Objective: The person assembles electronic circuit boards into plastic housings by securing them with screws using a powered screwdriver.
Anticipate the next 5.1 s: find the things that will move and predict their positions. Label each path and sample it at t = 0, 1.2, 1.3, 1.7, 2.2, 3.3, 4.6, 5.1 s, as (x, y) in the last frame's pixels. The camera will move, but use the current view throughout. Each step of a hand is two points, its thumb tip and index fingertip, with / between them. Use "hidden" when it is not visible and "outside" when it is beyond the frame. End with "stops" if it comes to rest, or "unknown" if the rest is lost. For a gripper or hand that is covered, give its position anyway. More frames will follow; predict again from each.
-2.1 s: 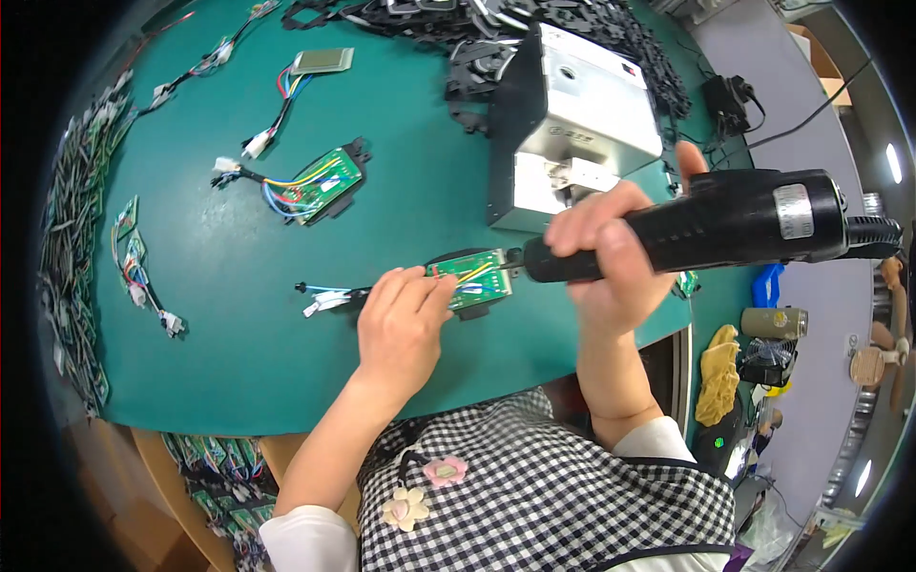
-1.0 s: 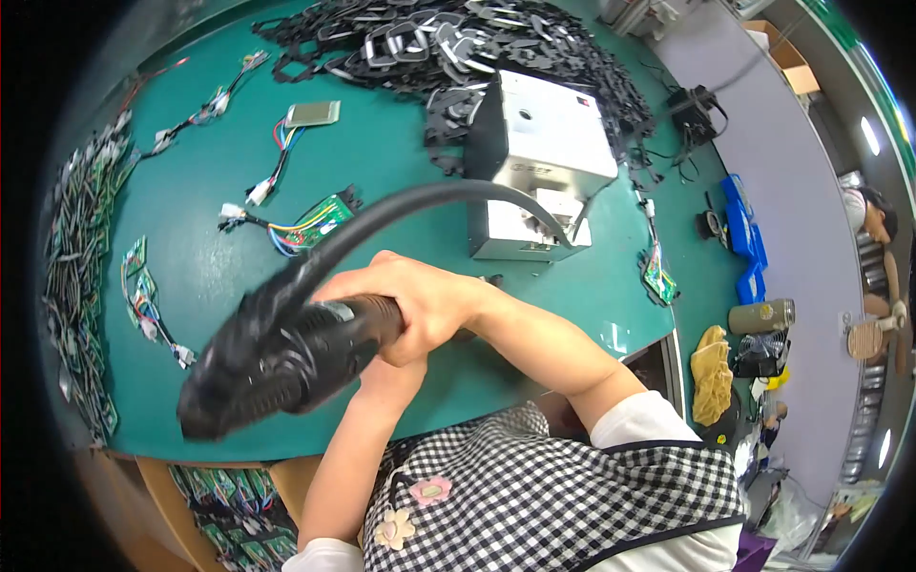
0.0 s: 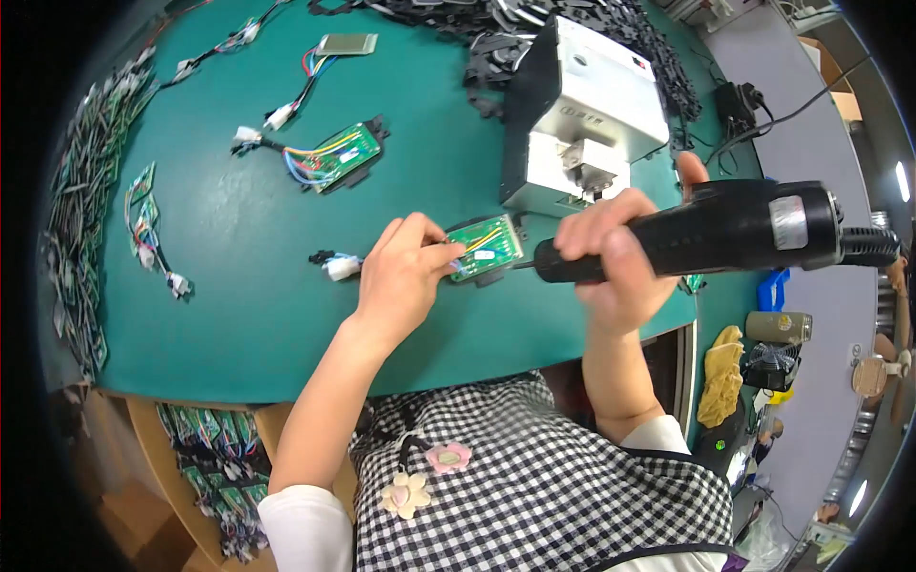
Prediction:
black electric screwdriver: (701, 236) (656, 244) (626, 226) (611, 220) (618, 237) (652, 212) (643, 214) (764, 225)
circuit board in black housing: (481, 247) (162, 209) (156, 226) (323, 154) stops
green circuit board with wires: (346, 44) (346, 44) (346, 44) (346, 44) (346, 44) (346, 44) (352, 296) (377, 299)
black plastic housing frame: hidden hidden hidden hidden hidden (441, 217) (466, 263) (466, 263)
left hand: (446, 267)/(455, 250) (182, 256)/(174, 243) (172, 258)/(161, 244) (285, 194)/(294, 167) (401, 29)/(407, 15) (423, 254)/(422, 210) (338, 340)/(343, 320) (364, 340)/(348, 284)
right hand: (610, 227)/(681, 145) (580, 267)/(630, 154) (560, 251)/(599, 159) (538, 247)/(569, 176) (537, 269)/(566, 201) (587, 212)/(623, 167) (572, 216)/(616, 167) (709, 187)/(756, 150)

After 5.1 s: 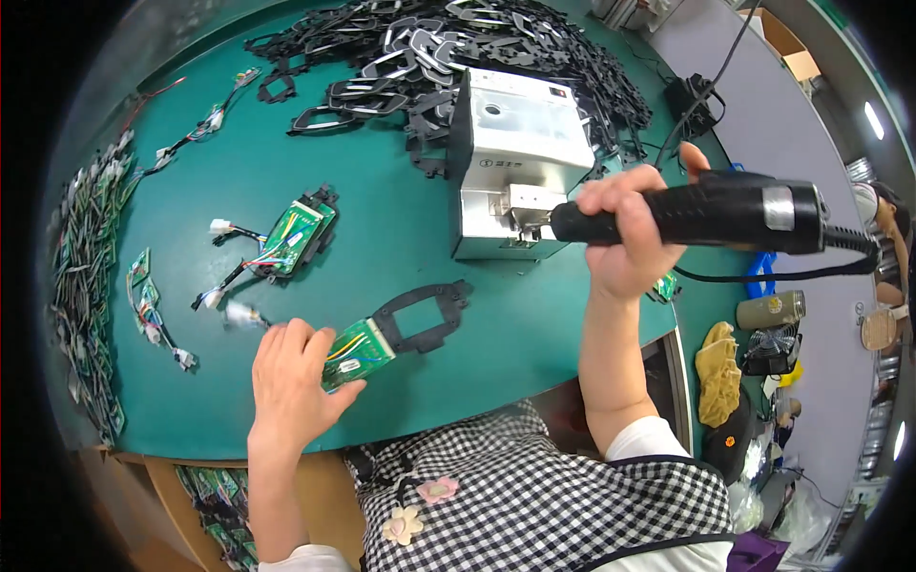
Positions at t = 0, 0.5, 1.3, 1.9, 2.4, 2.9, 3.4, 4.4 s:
black electric screwdriver: (694, 216) (636, 158) (556, 210) (681, 190) (590, 246) (536, 224) (522, 270) (585, 299)
green circuit board with wires: (356, 353) (403, 314) (435, 318) stops
black plastic housing frame: (421, 317) (421, 317) (430, 312) (441, 315) (439, 313) (433, 313) (438, 320) (440, 318)
left hand: (349, 391)/(326, 343) (391, 351)/(375, 300) (423, 347)/(410, 298) (421, 350)/(411, 301) (421, 345)/(412, 296) (424, 344)/(413, 297) (431, 348)/(418, 304) (423, 355)/(405, 313)
right hand: (621, 195)/(675, 141) (570, 174)/(606, 108) (462, 238)/(517, 161) (607, 176)/(679, 120) (500, 268)/(561, 178) (444, 294)/(457, 206) (460, 312)/(474, 247) (520, 330)/(556, 251)

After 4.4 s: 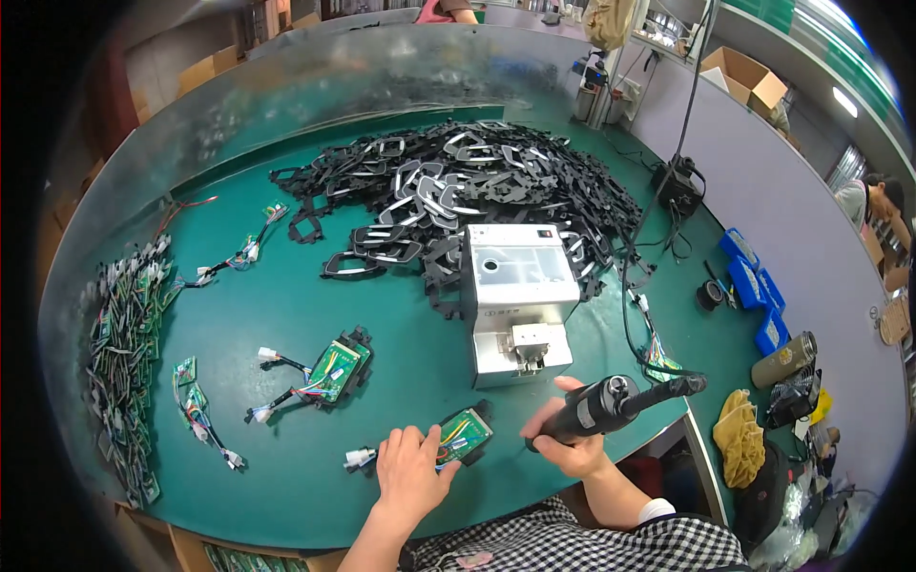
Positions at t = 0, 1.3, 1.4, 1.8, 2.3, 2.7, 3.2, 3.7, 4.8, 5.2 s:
black electric screwdriver: (587, 412) (540, 388) (542, 382) (630, 300) (522, 370) (501, 359) (482, 352) (525, 417) (554, 398) (569, 414)
green circuit board with wires: (461, 436) (460, 443) (465, 440) (477, 437) (470, 440) (469, 444) (470, 452) (456, 438) (464, 437) (465, 438)
black plastic housing frame: (467, 439) (460, 444) (465, 442) (481, 438) (472, 449) (471, 452) (472, 459) (473, 457) (463, 443) (466, 443)
left hand: (455, 469)/(436, 436) (452, 473)/(449, 448) (451, 469)/(449, 446) (456, 465)/(455, 445) (461, 464)/(457, 450) (464, 468)/(458, 451) (457, 463)/(456, 452) (460, 465)/(455, 453) (458, 461)/(440, 447) (456, 462)/(456, 456)
right hand: (534, 444)/(558, 377) (467, 413)/(470, 344) (471, 411)/(472, 344) (554, 318)/(607, 248) (445, 404)/(490, 320) (431, 402)/(455, 331) (419, 419)/(423, 350) (443, 440)/(470, 350) (523, 411)/(566, 319) (546, 427)/(579, 334)

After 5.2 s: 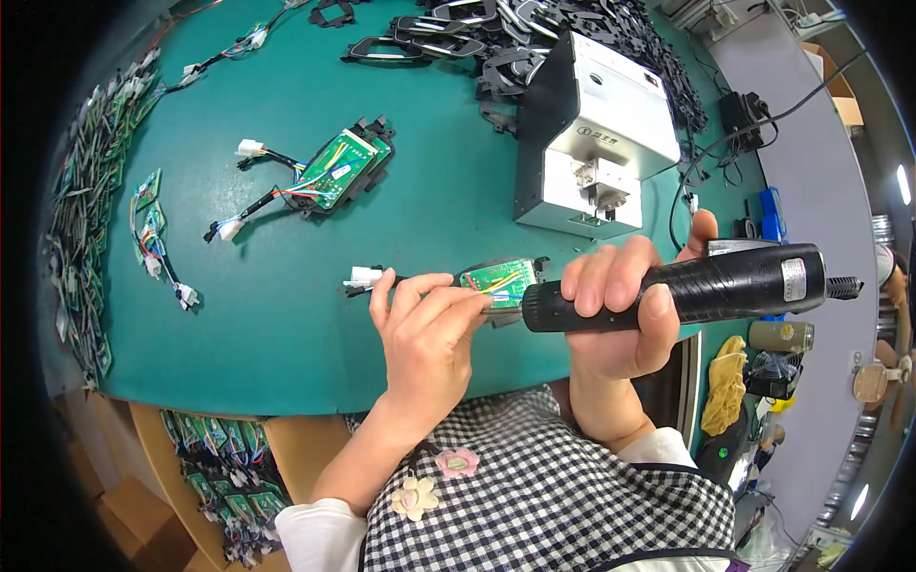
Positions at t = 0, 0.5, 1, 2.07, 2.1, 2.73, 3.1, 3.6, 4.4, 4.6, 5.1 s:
black electric screwdriver: (680, 290) (679, 286) (603, 206) (717, 263) (703, 273) (621, 280) (602, 285) (667, 249) (661, 240) (668, 257) (665, 249)
green circuit board with wires: (498, 285) (499, 284) (488, 301) (497, 264) (496, 265) (499, 266) (490, 253) (342, 154) (325, 142) stops
black plastic housing frame: (502, 292) (503, 288) (497, 313) (499, 271) (498, 272) (505, 263) (440, 218) (351, 159) (331, 146) stops
green circuit board with wires: outside outside outside outside outside outside outside outside outside outside (307, 32)
black plastic housing frame: hidden hidden hidden hidden hidden hidden hidden hidden (463, 256) (461, 276) (461, 276)
left hand: (477, 314)/(482, 307) (483, 327)/(475, 300) (474, 325)/(463, 300) (460, 282)/(462, 273) (463, 280)/(464, 272) (469, 290)/(471, 283) (464, 284)/(465, 277) (315, 167)/(306, 144) (419, 229)/(428, 208) (332, 51)/(323, 39) (239, 69)/(233, 73)
right hand: (667, 298)/(702, 200) (642, 292)/(686, 196) (490, 234)/(553, 149) (652, 250)/(707, 178) (637, 261)/(698, 183) (486, 302)/(539, 200) (480, 314)/(499, 221) (599, 259)/(638, 193) (618, 257)/(641, 199) (615, 275)/(640, 219) (615, 273)/(644, 216)

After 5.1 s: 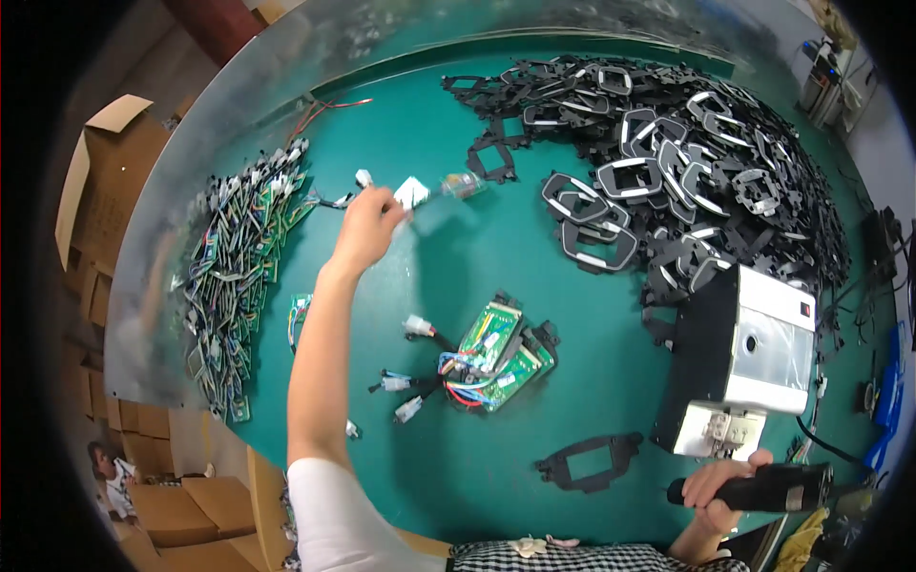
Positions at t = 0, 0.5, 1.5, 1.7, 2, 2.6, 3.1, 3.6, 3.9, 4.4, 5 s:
black electric screwdriver: (759, 489) (738, 515) (835, 447) (785, 515) (757, 501) (799, 536) (759, 532) (713, 547) (840, 485) (734, 502) (677, 446)
green circuit board with wires: (461, 184) (492, 256) (584, 487) (597, 491) (615, 488) (614, 488) (613, 487) stops
black plastic housing frame: (588, 462) (588, 462) (588, 462) (610, 470) (615, 475) stops
small green circuit board with wires: (411, 193) (375, 309) stops
left hand: (392, 214)/(385, 216) (517, 265)/(463, 254) (563, 496)/(568, 463) (573, 498)/(583, 466) (592, 498)/(604, 464) (590, 501)/(605, 463) (579, 498)/(595, 468) (580, 500)/(597, 470) (581, 498)/(600, 471) (589, 498)/(595, 486) (591, 497)/(593, 488)
right hand: (709, 507)/(758, 448) (688, 525)/(747, 457) (782, 456)/(838, 375) (744, 512)/(817, 438) (691, 495)/(768, 425) (761, 503)/(808, 464) (712, 528)/(792, 459) (630, 543)/(660, 499) (798, 470)/(865, 414) (639, 497)/(723, 424) (580, 490)/(605, 438)

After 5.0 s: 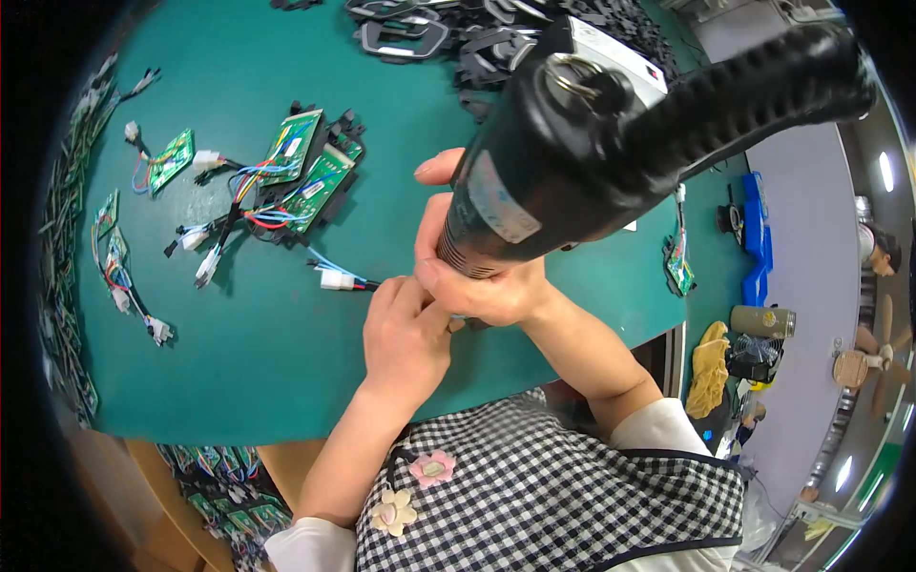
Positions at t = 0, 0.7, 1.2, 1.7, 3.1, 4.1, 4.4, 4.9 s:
black electric screwdriver: (530, 172) (685, 303) (600, 269) (640, 321) (675, 271) (679, 302) (761, 270) (745, 176)
green circuit board with wires: (466, 286) (466, 280) (464, 270) (460, 287) (275, 147) stops
black plastic housing frame: (471, 294) (472, 285) (466, 268) (467, 289) (284, 148) stops
green circuit board with wires: (107, 213) (107, 213) (107, 213) (107, 213) (107, 213) (170, 250) (118, 248) (420, 250)
left hand: (448, 319)/(445, 303) (434, 296)/(428, 290) (441, 298)/(436, 296) (433, 302)/(426, 306) (261, 270)/(256, 288) (170, 241)/(141, 265) (122, 248)/(106, 252) (407, 283)/(399, 227)
right hand: (420, 271)/(429, 178) (613, 297)/(689, 191) (463, 309)/(528, 191) (519, 349)/(576, 233) (635, 273)/(657, 213) (642, 309)/(674, 233) (725, 256)/(763, 200) (648, 189)/(694, 100)

